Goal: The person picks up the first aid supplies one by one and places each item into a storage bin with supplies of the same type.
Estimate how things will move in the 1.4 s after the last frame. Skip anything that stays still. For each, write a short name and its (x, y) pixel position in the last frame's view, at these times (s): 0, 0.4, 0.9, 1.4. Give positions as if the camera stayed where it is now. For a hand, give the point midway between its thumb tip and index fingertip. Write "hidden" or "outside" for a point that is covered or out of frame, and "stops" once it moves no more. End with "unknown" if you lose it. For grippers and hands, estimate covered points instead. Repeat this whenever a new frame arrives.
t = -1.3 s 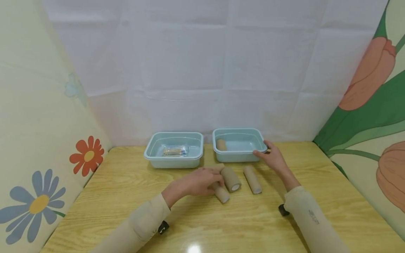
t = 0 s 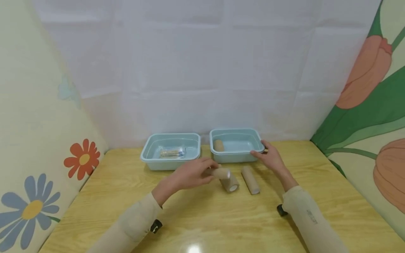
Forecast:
slim tan bandage roll: (218, 174) (222, 166) (221, 151) (225, 140)
left hand: (204, 172) (208, 165) (208, 148) (210, 137)

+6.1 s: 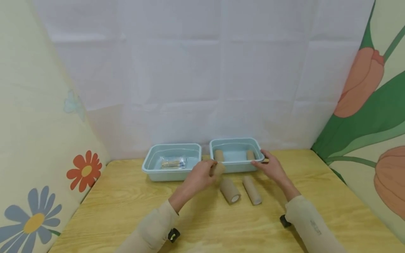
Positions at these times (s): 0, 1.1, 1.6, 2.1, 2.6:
medium tan bandage roll: (216, 174) (219, 168) (218, 164) (222, 157) (222, 149)
left hand: (204, 169) (206, 161) (206, 157) (210, 150) (209, 143)

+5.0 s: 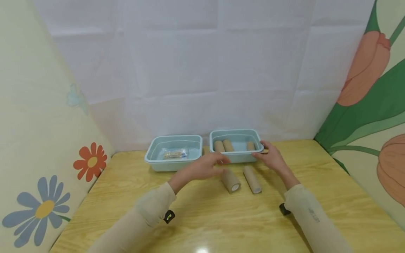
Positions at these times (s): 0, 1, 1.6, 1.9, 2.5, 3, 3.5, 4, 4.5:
thick tan bandage roll: (230, 180) (230, 181) (231, 182) (231, 180) (233, 174) (234, 166) (232, 159) (229, 150) (225, 141)

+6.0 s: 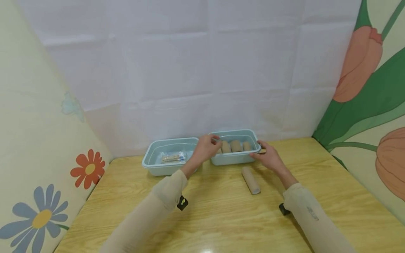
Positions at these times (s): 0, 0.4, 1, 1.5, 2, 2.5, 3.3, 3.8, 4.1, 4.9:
slim tan bandage roll: (251, 181) (251, 181) (251, 181) (251, 181) (251, 181) (251, 181) (251, 181) (251, 181) (251, 180) (250, 170)

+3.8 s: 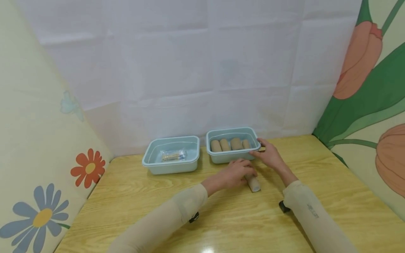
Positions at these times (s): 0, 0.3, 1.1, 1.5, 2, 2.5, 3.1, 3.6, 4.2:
slim tan bandage roll: (251, 179) (251, 179) (250, 168) (248, 165) (242, 164) (234, 158) (228, 152) (223, 145) (218, 140)
left hand: (238, 177) (237, 176) (235, 167) (233, 166) (230, 164) (222, 156) (215, 148) (210, 141) (205, 138)

